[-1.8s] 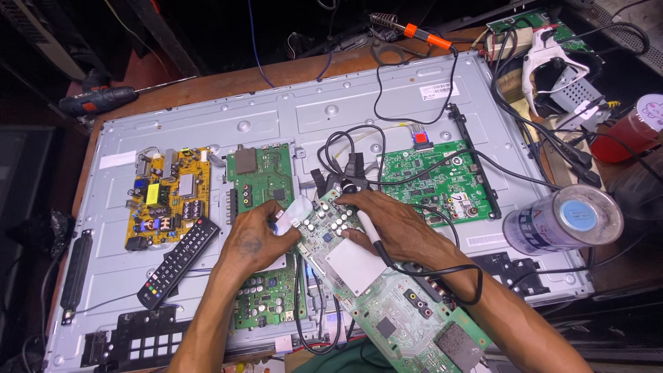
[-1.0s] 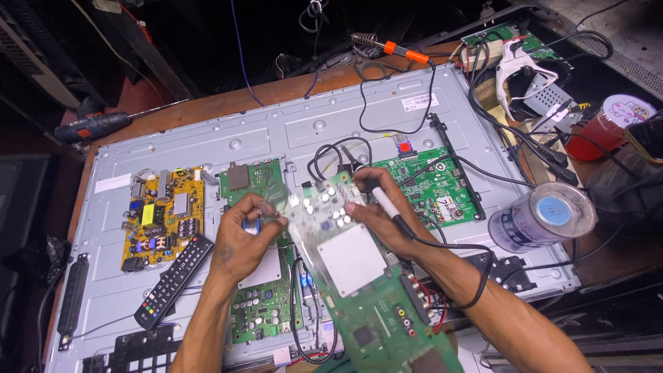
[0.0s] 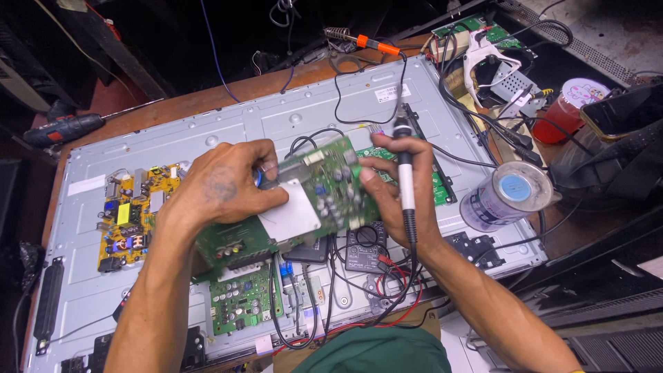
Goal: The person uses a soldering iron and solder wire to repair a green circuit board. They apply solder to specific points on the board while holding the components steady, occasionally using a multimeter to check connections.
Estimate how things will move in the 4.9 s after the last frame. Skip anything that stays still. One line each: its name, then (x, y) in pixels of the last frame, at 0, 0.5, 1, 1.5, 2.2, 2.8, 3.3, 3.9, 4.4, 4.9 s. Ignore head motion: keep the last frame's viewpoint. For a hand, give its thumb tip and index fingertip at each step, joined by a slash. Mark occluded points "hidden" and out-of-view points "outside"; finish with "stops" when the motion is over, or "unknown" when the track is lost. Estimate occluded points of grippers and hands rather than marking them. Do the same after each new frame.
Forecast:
green circuit board with white square heatsink: (282, 213) (278, 203) (288, 192) (285, 194) stops
white and black soldering iron: (405, 169) (381, 216) (375, 243) (365, 253) (358, 251) (390, 229) (401, 247) (389, 267) (386, 267) (389, 256)
blue spool of solder wire: (258, 177) (290, 176) (288, 207) (287, 236) (267, 253) (256, 254) hidden hidden hidden hidden
clear plastic magnifier lens: (293, 167) (313, 180) (336, 192) (312, 233) (305, 249) (294, 248) (297, 260) (289, 257) stops
left hand: (288, 193)/(266, 183) (313, 197)/(294, 183) (321, 203)/(323, 189) (304, 244)/(318, 216) (289, 262)/(291, 229) (290, 254)/(288, 230) (292, 265)/(290, 247) (284, 265)/(284, 244) stops
right hand: (365, 173)/(391, 146) (351, 225)/(365, 195) (352, 249)/(362, 227) (340, 263)/(350, 238) (330, 273)/(343, 241) (364, 224)/(366, 209) (367, 243)/(369, 240) (362, 261)/(363, 261) (357, 260)/(357, 259) (358, 255)/(358, 253)

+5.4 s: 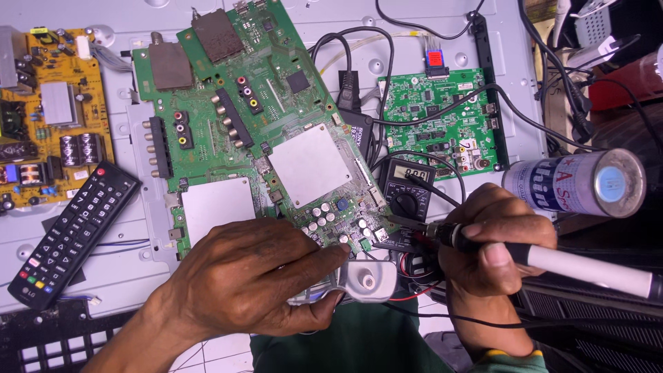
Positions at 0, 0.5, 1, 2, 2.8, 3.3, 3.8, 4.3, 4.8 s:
white and black soldering iron: (528, 255) (501, 259) (490, 282) (476, 292) stops
clear plastic magnifier lens: (349, 280) (346, 268) (348, 273) (345, 269) stops
left hand: (338, 289)/(339, 255) (336, 278)/(335, 246) (336, 284)/(338, 248) (335, 277)/(333, 245) stops
right hand: (494, 246)/(482, 235) (449, 250)/(436, 238) (442, 265)/(426, 254) (426, 269)/(412, 257) stops

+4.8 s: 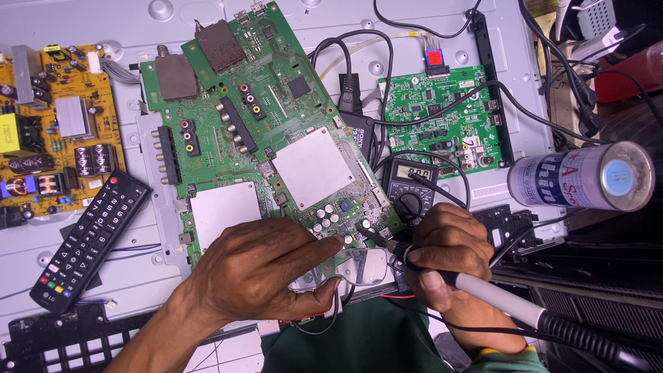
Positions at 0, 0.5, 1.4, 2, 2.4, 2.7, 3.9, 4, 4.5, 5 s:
white and black soldering iron: (477, 289) (477, 290) (487, 289) (464, 197) (470, 199) (477, 200) (434, 260) (443, 263) (490, 251) (457, 262)
blue spool of solder wire: hidden hidden hidden (255, 223) (293, 192) (274, 188) (320, 318) (319, 313) (369, 305) (366, 317)
clear plastic magnifier lens: (345, 266) (345, 266) (346, 265) (301, 195) (313, 171) (311, 164) (311, 170) stops
left hand: (337, 273)/(334, 244) (338, 274)/(335, 245) (337, 272)/(335, 244) (304, 225)/(286, 178) (326, 191)/(316, 152) (319, 183)/(303, 145) (319, 318)/(322, 272) (322, 313)/(327, 267) (398, 300)/(401, 267) (378, 327)/(394, 288)
right hand: (430, 269)/(415, 257) (431, 270)/(417, 259) (440, 272)/(428, 259) (445, 191)/(452, 169) (449, 181)/(448, 156) (449, 186)/(443, 154) (399, 271)/(425, 268) (406, 273)/(434, 269) (452, 261)/(491, 257) (414, 253)/(439, 256)

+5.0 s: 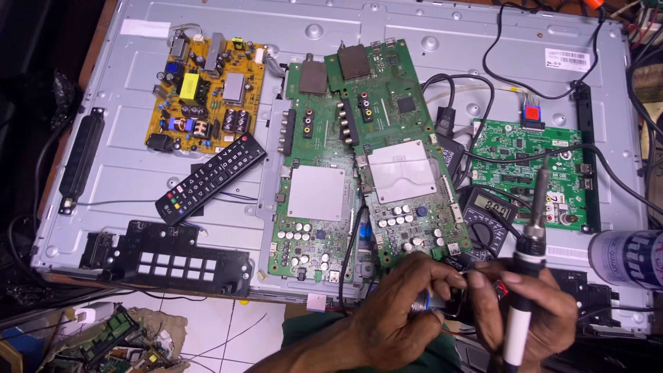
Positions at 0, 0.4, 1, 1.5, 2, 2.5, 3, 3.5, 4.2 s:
white and black soldering iron: (523, 290) (448, 266) (455, 221) (417, 187) (399, 191) (386, 189) (381, 191) (374, 195) (372, 196)
blue spool of solder wire: (425, 303) (355, 269) (269, 200) (256, 189) (267, 205) (264, 198) (268, 208) stops
left hand: (433, 315)/(459, 282) (401, 271)/(388, 264) (296, 213)/(284, 213) (273, 190)/(283, 194) (296, 229)/(294, 226) (292, 220)/(283, 214) (296, 232)/(287, 228) stops
right hand: (477, 272)/(506, 279) (410, 259)/(434, 257) (427, 224)/(454, 194) (385, 195)/(374, 198) (367, 204)/(361, 206) (355, 201)/(353, 200) (352, 204)/(350, 206) (351, 209)/(350, 210) (348, 210)/(346, 210)

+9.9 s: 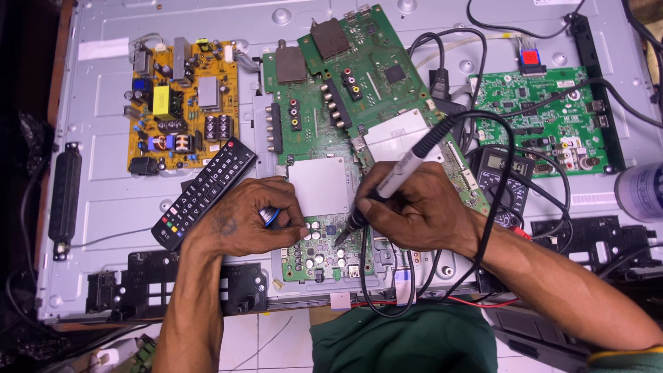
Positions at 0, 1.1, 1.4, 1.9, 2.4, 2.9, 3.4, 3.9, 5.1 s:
white and black soldering iron: (392, 184) (375, 181) (371, 182) stops
right hand: (361, 199)/(357, 201) (348, 201)/(347, 204) (345, 204)/(345, 205) (347, 201)/(345, 202) (346, 201)/(344, 201) (345, 204)/(345, 205) stops

